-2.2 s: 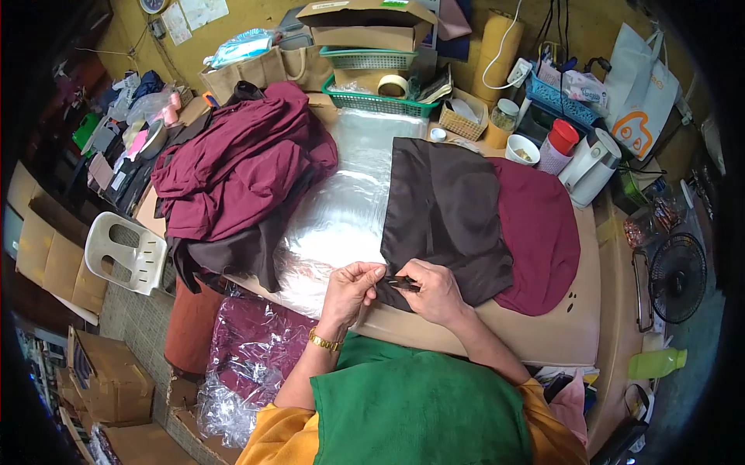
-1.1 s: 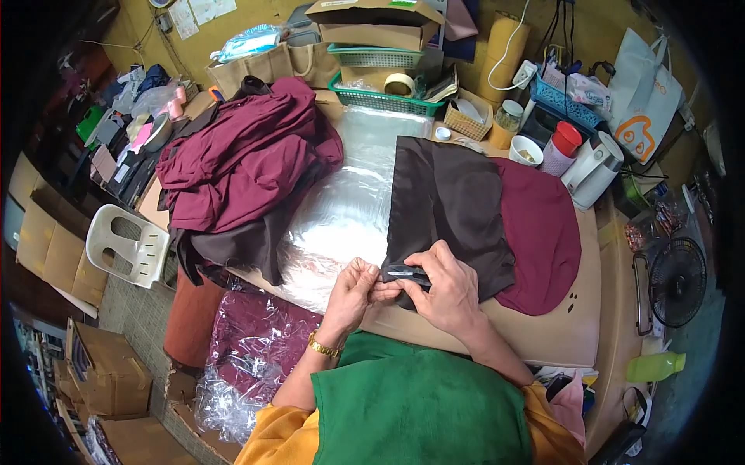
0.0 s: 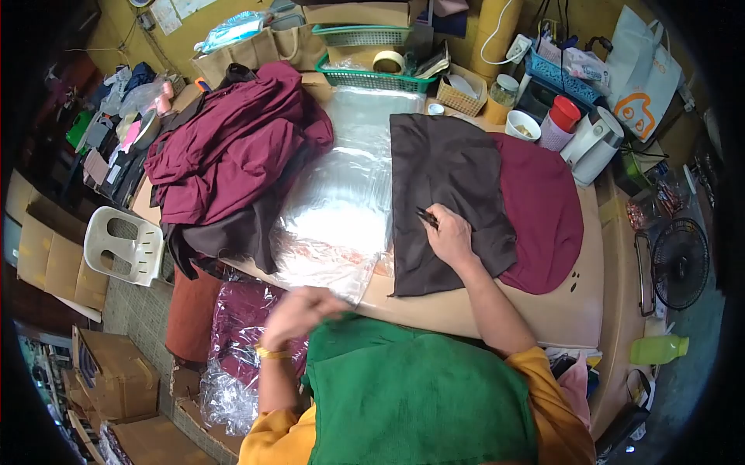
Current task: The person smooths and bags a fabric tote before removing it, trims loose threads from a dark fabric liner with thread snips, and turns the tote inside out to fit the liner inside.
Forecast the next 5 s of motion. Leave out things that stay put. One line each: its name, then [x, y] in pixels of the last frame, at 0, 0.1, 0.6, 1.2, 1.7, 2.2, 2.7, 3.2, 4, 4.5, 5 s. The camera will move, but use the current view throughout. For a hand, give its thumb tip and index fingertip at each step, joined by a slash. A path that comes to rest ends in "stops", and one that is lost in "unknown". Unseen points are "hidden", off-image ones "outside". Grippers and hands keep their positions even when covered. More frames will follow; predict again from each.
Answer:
maroon fabric tote with dark liner: [484, 207] [484, 207] [484, 205] [471, 203] [468, 204] [473, 205] [473, 204] [475, 206] [480, 205] [454, 215] [404, 225]
black thread snips: [427, 217] [425, 220] [431, 243] [418, 256] [412, 274] [416, 274] [420, 266] [430, 265] [424, 199] [381, 236] [413, 165]
left hand: [342, 308]/[340, 306] [281, 299]/[276, 286] [395, 279]/[397, 280] [365, 275]/[357, 287] [388, 281]/[385, 261] [351, 255]/[359, 265] [382, 260]/[384, 254] [332, 241]/[344, 264] [288, 281]/[293, 293] [339, 254]/[339, 248] [447, 308]/[429, 308]
right hand: [426, 220]/[430, 216] [424, 221]/[429, 216] [409, 251]/[406, 237] [396, 261]/[402, 261] [393, 279]/[403, 282] [393, 280]/[404, 287] [397, 269]/[408, 282] [405, 271]/[414, 282] [408, 195]/[417, 204] [370, 243]/[355, 233] [384, 189]/[373, 171]

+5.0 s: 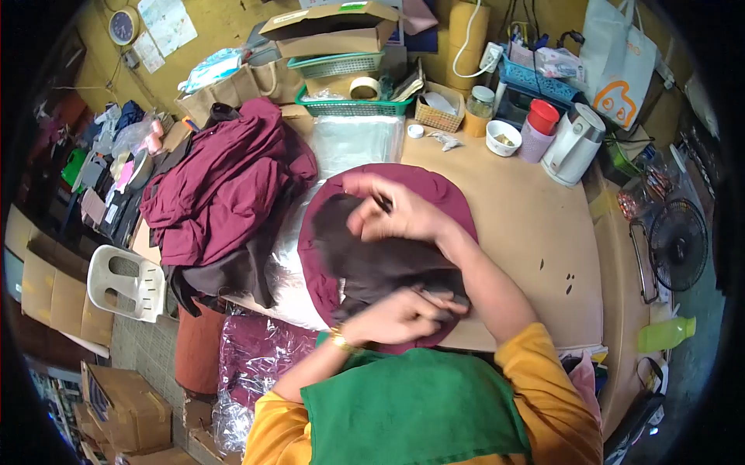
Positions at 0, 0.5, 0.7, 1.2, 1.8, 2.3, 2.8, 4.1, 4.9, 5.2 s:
maroon fabric tote with dark liner: [388, 253] [401, 253] [414, 248] [407, 248] [407, 253] [413, 253] [411, 255] [391, 255] [382, 261] [385, 243]
black thread snips: [383, 202] [491, 191] [517, 189] [427, 238] [469, 184] stops
left hand: [435, 329]/[418, 330] [450, 355]/[441, 355] [451, 354]/[447, 357] [445, 366]/[454, 356] [357, 272]/[357, 258] [370, 268]/[381, 272] [332, 261]/[312, 252] [416, 264]/[411, 250] [369, 269]/[369, 252] [412, 255]/[410, 252]
right hand: [362, 224]/[352, 205] [416, 249]/[415, 240] [501, 185]/[502, 185] [422, 255]/[420, 234] [468, 172]/[470, 162] [399, 295]/[398, 235] [437, 245]/[438, 228] [473, 259]/[483, 249] [482, 275]/[487, 263] [435, 278]/[433, 257]

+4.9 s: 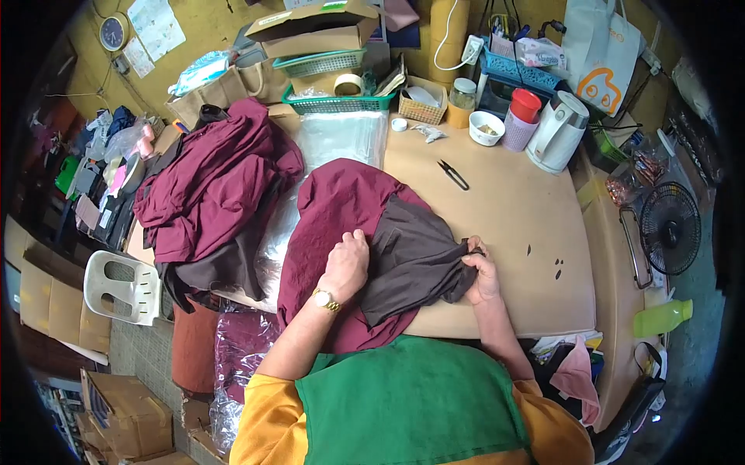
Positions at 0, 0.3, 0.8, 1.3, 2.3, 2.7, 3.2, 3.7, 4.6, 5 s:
maroon fabric tote with dark liner: [367, 250] [365, 228] [385, 191] [382, 250] [373, 192] [362, 229] [397, 204] [371, 231] [372, 215] [385, 225]
left hand: [355, 259]/[354, 242] [391, 238]/[388, 235] [365, 237]/[359, 235] [389, 274]/[393, 264] [380, 245]/[371, 240] [415, 283]/[407, 284] [401, 312]/[393, 310] [440, 298]/[438, 293] [348, 241]/[337, 220] [355, 249]/[346, 236]
right hand: [466, 260]/[471, 248] [417, 262]/[414, 242] [379, 218]/[378, 186] [415, 263]/[394, 258] [388, 202]/[363, 193] [387, 220]/[359, 210] [451, 156]/[430, 143] [384, 234]/[365, 222] [416, 221]/[439, 194] [408, 258]/[411, 250]

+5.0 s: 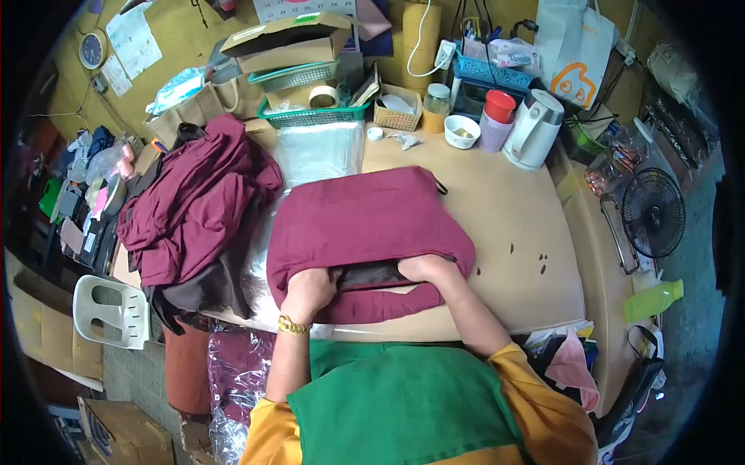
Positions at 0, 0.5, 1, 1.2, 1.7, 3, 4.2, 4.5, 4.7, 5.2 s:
maroon fabric tote with dark liner: [367, 235] [361, 243] [458, 143] [413, 193] [393, 220] [389, 242] [379, 242] [377, 244] [386, 243] [380, 246]
left hand: [339, 262]/[329, 249] [353, 278]/[347, 271] [399, 339]/[420, 305] [316, 257]/[327, 258] [392, 299]/[391, 288] [330, 256]/[326, 251] [324, 301]/[321, 306] [362, 320]/[360, 323] [369, 310]/[374, 299] [385, 292]/[385, 279]
right hand: [392, 266]/[394, 258] [367, 309]/[360, 280] [409, 200]/[401, 189] [382, 260]/[376, 238] [440, 283]/[437, 277] [411, 258]/[412, 254] [353, 284]/[353, 280] [358, 287]/[358, 283] [376, 297]/[373, 278] [398, 298]/[402, 282]

